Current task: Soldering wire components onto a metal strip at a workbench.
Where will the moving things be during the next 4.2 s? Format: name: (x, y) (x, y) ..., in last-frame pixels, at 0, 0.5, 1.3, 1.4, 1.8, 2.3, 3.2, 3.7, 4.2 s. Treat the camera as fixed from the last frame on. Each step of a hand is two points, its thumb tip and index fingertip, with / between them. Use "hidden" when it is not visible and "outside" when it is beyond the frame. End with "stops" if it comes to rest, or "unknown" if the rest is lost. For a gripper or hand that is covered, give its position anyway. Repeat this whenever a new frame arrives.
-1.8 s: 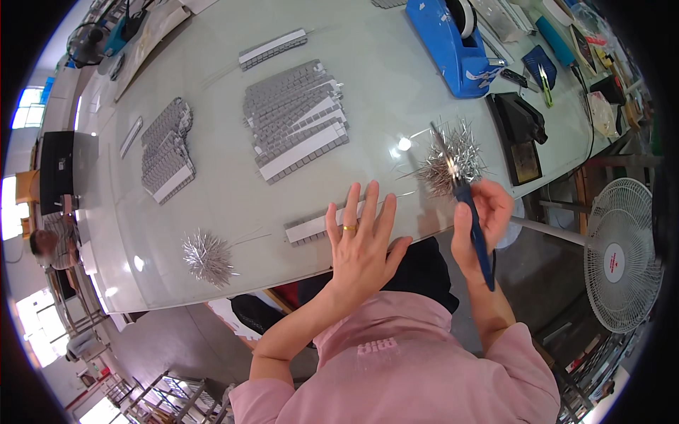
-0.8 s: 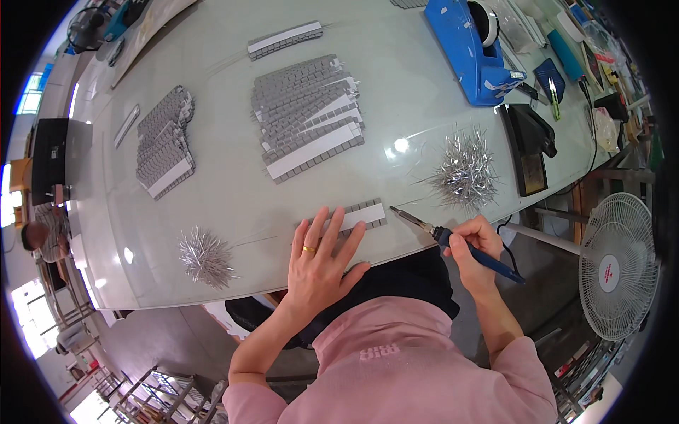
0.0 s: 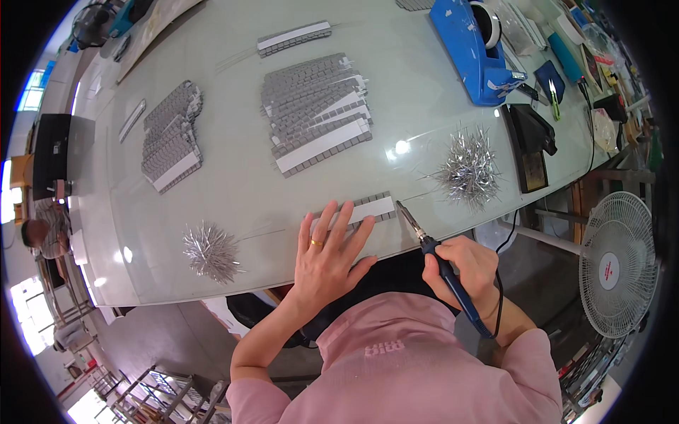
blue soldering iron: (431, 248) (411, 246) (360, 254) (358, 254) (354, 259) (430, 223) (496, 193) (481, 193) (479, 191)
gray strip with white band: (352, 214) (349, 217) (349, 217) (349, 217) (349, 217) (349, 217) (371, 268) (296, 32) (294, 37)
left hand: (367, 258)/(369, 222) (304, 259)/(280, 232) (320, 262)/(299, 233) (320, 262)/(299, 233) (320, 266)/(301, 241) (375, 277)/(364, 251) (357, 270)/(370, 253) (286, 38)/(290, 27) (324, 165)/(323, 133)
right hand: (432, 256)/(443, 251) (415, 258)/(427, 246) (366, 263)/(372, 254) (364, 262)/(371, 254) (359, 270)/(363, 263) (438, 228)/(445, 217) (503, 198)/(502, 195) (485, 203)/(490, 197) (482, 202)/(489, 194)

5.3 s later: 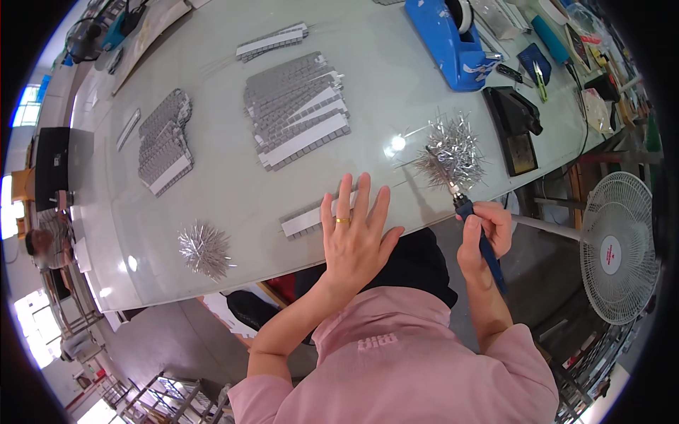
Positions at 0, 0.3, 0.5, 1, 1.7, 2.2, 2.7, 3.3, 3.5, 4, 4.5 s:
blue soldering iron: (465, 209) (436, 225) (433, 227) (428, 226) (421, 226) (421, 227) (415, 232) (417, 223) (414, 223) (437, 219) (435, 216)
gray strip with white band: (320, 215) (322, 213) (325, 210) (331, 211) (335, 215) (343, 217) stops
left hand: (396, 229)/(387, 192) (364, 241)/(356, 205) (344, 249)/(339, 216) (351, 248)/(345, 216) (346, 247)/(347, 219) (346, 248)/(353, 220) (344, 247)/(353, 220) (342, 245)/(353, 219) (344, 245)/(353, 219) (344, 246)/(353, 219) (357, 249)/(354, 219)
right hand: (465, 217)/(476, 209) (441, 230)/(450, 224) (438, 232)/(446, 228) (433, 230)/(441, 227) (432, 227)/(436, 228) (430, 229)/(434, 230) (417, 238)/(427, 236) (420, 232)/(432, 228) (418, 230)/(430, 226) (442, 225)/(451, 222) (442, 222)/(450, 219)

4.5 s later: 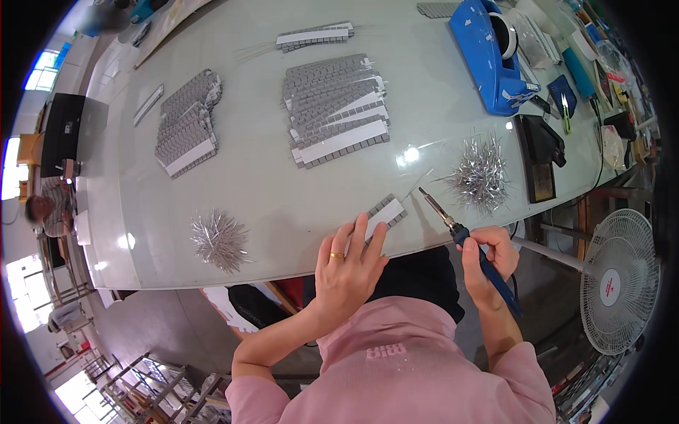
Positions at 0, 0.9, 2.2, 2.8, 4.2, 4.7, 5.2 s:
blue soldering iron: (460, 234) (466, 236) (378, 252) (361, 251) (426, 216) (498, 198) (485, 205)
gray strip with white band: (372, 226) (366, 224) (360, 214) (360, 214) (364, 216) (357, 221) (312, 39)
left hand: (378, 257)/(380, 228) (375, 260)/(377, 227) (327, 259)/(311, 223) (331, 260)/(316, 223) (385, 260)/(376, 217) (347, 228)/(362, 206) (314, 46)/(321, 30)
right hand: (466, 241)/(474, 239) (470, 244)/(481, 240) (383, 263)/(390, 250) (369, 261)/(375, 252) (414, 233)/(433, 225) (491, 211)/(511, 201) (474, 219)/(494, 213)

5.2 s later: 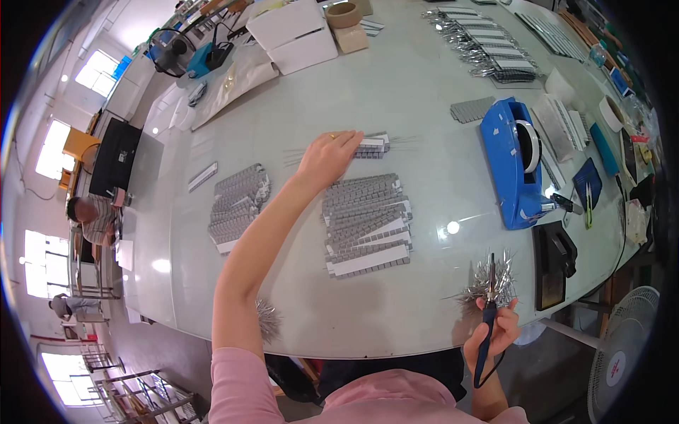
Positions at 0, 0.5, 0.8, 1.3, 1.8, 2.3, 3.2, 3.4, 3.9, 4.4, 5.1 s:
blue soldering iron: (490, 313) (488, 312) (488, 312) (488, 311) (487, 312) (487, 310) (488, 307) (490, 309) (501, 321) (464, 343) (452, 347)
gray strip with white band: (371, 261) (371, 261) (371, 261) (371, 261) (371, 261) (371, 261) (369, 255) (374, 283) (374, 310) (374, 311) (372, 317)
small stack of gray wired strips: (358, 151) (357, 147) (357, 146) (357, 150) (358, 145) (354, 143) (344, 152) stops
left hand: (355, 150)/(361, 134) (359, 158)/(361, 133) (357, 154)/(361, 127) (360, 160)/(364, 127) (365, 152)/(361, 114) (364, 154)/(373, 120) (369, 293)/(372, 259) (365, 324)/(370, 290) (452, 349)/(458, 318) (404, 351)/(403, 322) (377, 347)/(379, 322)
right hand: (478, 325)/(498, 320) (476, 324)/(498, 319) (476, 324)/(498, 318) (476, 323)/(497, 317) (476, 324)/(496, 317) (476, 322)/(496, 316) (479, 318)/(499, 309) (482, 319)/(501, 310) (494, 329)/(514, 321) (460, 351)/(472, 345) (451, 354)/(462, 349)

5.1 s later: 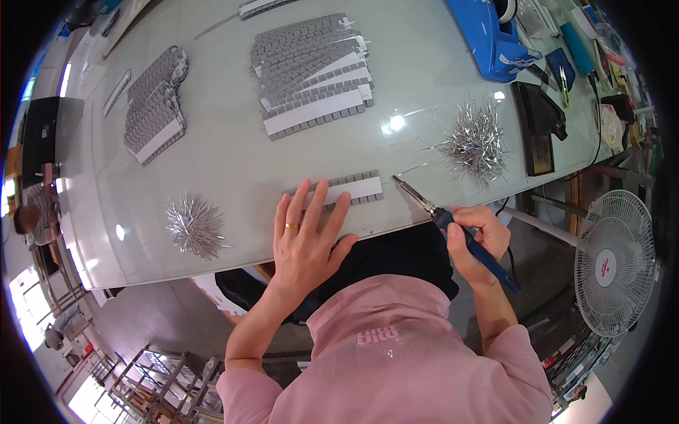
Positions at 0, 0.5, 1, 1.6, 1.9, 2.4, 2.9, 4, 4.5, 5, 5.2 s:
blue soldering iron: (443, 219) (446, 217) (444, 219) (440, 222) (463, 214) (398, 229) (356, 231) (403, 209) (478, 176) stops
gray strip with white band: (334, 194) (340, 190) (342, 190) (340, 190) (342, 190) (342, 190) (342, 190) (342, 190) (361, 234) outside outside
left hand: (349, 233)/(345, 198) (355, 231)/(353, 195) (355, 230)/(355, 195) (348, 236)/(345, 198) (257, 226)/(227, 203) (289, 238)/(261, 213) (304, 237)/(286, 207) (351, 255)/(337, 226) (359, 245)/(367, 224) (275, 7)/outside (280, 1)/outside
right hand: (445, 229)/(457, 222) (455, 220)/(459, 218) (447, 226)/(458, 220) (443, 229)/(453, 224) (473, 221)/(478, 212) (404, 241)/(417, 224) (364, 242)/(372, 231) (409, 220)/(418, 206) (489, 183)/(490, 176) (485, 189)/(491, 179) (480, 191)/(488, 182)

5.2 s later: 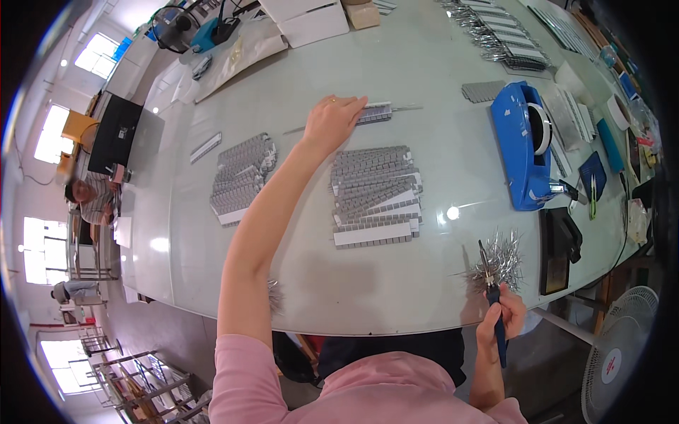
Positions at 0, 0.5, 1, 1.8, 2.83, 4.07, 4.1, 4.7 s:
blue soldering iron: (493, 296) (496, 292) (496, 290) (466, 330) (451, 327) (391, 322) (390, 322) (376, 321)
gray strip with white band: (372, 234) (373, 230) (376, 290) (377, 291) hidden (382, 292) stops
left hand: (360, 113)/(364, 101) (373, 252)/(381, 228) (387, 324)/(397, 295) (391, 323)/(401, 297) unknown
right hand: (495, 305)/(504, 298) (497, 302)/(504, 295) (494, 300)/(504, 293) (472, 336)/(480, 330) (453, 335)/(462, 332) (399, 330)/(405, 322) (396, 330)/(403, 322) (383, 329)/(385, 324)

